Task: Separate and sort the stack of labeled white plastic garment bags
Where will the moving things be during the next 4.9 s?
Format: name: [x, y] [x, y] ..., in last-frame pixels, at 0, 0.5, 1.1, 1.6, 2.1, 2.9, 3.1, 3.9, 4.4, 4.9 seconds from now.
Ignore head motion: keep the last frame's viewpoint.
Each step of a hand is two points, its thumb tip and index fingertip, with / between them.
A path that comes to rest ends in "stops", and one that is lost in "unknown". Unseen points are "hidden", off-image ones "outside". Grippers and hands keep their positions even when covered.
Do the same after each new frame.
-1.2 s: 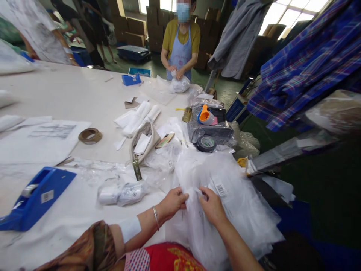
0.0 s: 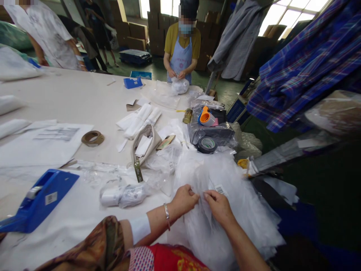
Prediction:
bunch of translucent printed plastic bags: [220, 207] [221, 205] [226, 206] [267, 201] [239, 213] [249, 207] [248, 207] [241, 209] [239, 207] [237, 217]
left hand: [198, 196]/[195, 194] [194, 194]/[193, 191] [192, 199]/[193, 198] [192, 199]/[193, 198] [217, 208]/[221, 200] [186, 185]/[185, 188] [187, 186]/[186, 189] [191, 175]/[189, 163] [188, 177]/[187, 175] [194, 200]/[191, 197]
right hand: [205, 193]/[202, 195] [209, 190]/[210, 198] [221, 186]/[223, 197] [270, 190]/[271, 197] [230, 202]/[228, 197] [256, 197]/[253, 194] [255, 197]/[252, 194] [249, 199]/[246, 196] [245, 199]/[242, 197] [232, 202]/[230, 199]

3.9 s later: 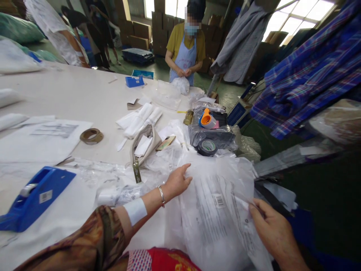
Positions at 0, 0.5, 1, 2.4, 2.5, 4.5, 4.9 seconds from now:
bunch of translucent printed plastic bags: [241, 215] [239, 212] [237, 223] [231, 218] [230, 217] [230, 213] [280, 220]
translucent printed plastic bag: hidden hidden hidden hidden hidden [199, 208] [213, 216]
left hand: [191, 178]/[189, 165] [188, 180]/[187, 178] [193, 203]/[190, 200] unknown
right hand: [250, 205]/[246, 202] [246, 204]/[243, 202] [233, 207]/[230, 203] [225, 207]/[225, 202] [223, 206]/[224, 201] [225, 204]/[222, 205] [299, 221]/[297, 223]

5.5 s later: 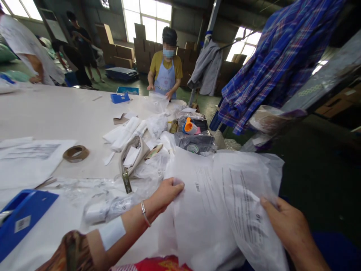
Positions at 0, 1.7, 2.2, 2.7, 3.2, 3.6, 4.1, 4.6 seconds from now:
bunch of translucent printed plastic bags: [248, 207] hidden [242, 196] [241, 203] [232, 196] [223, 184] [222, 198] [217, 209]
translucent printed plastic bag: [200, 203] [157, 162] [118, 158] [115, 169] [110, 181] [194, 186] [203, 207] [205, 216]
left hand: [185, 185]/[184, 189] [130, 140]/[131, 146] [84, 132]/[76, 137] unknown

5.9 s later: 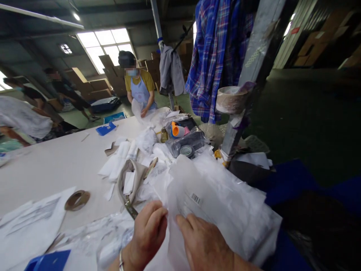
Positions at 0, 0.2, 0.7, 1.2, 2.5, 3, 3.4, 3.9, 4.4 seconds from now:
bunch of translucent printed plastic bags: [195, 207] [193, 208] [189, 209] [192, 209] hidden hidden hidden [223, 195] [223, 194]
translucent printed plastic bag: hidden hidden hidden hidden [132, 189] [162, 214] outside [148, 204] [180, 222]
left hand: [161, 215]/[168, 214] [162, 216]/[168, 214] [164, 214]/[169, 213] [175, 208]/[180, 204] [114, 187]/[116, 192] [195, 217]/[196, 213] [197, 238]/[202, 239] [126, 172]/[121, 179] [186, 189]/[191, 191]
right hand: [190, 244]/[177, 224] [185, 241]/[178, 224] [190, 215]/[193, 226] [196, 223]/[193, 205] unknown

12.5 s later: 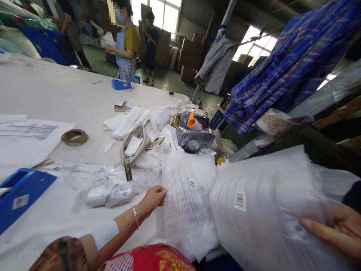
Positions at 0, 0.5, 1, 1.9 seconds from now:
bunch of translucent printed plastic bags: [262, 211] [205, 200] [193, 199] [193, 206]
translucent printed plastic bag: [186, 202] [177, 199] [170, 203] [173, 213]
left hand: [168, 192]/[165, 195] [168, 197]/[166, 199] [168, 201]/[166, 202] [172, 197]/[169, 200]
right hand: [295, 220]/[299, 224] [193, 190]/[191, 188] [176, 196]/[174, 195] [174, 193]/[173, 197]

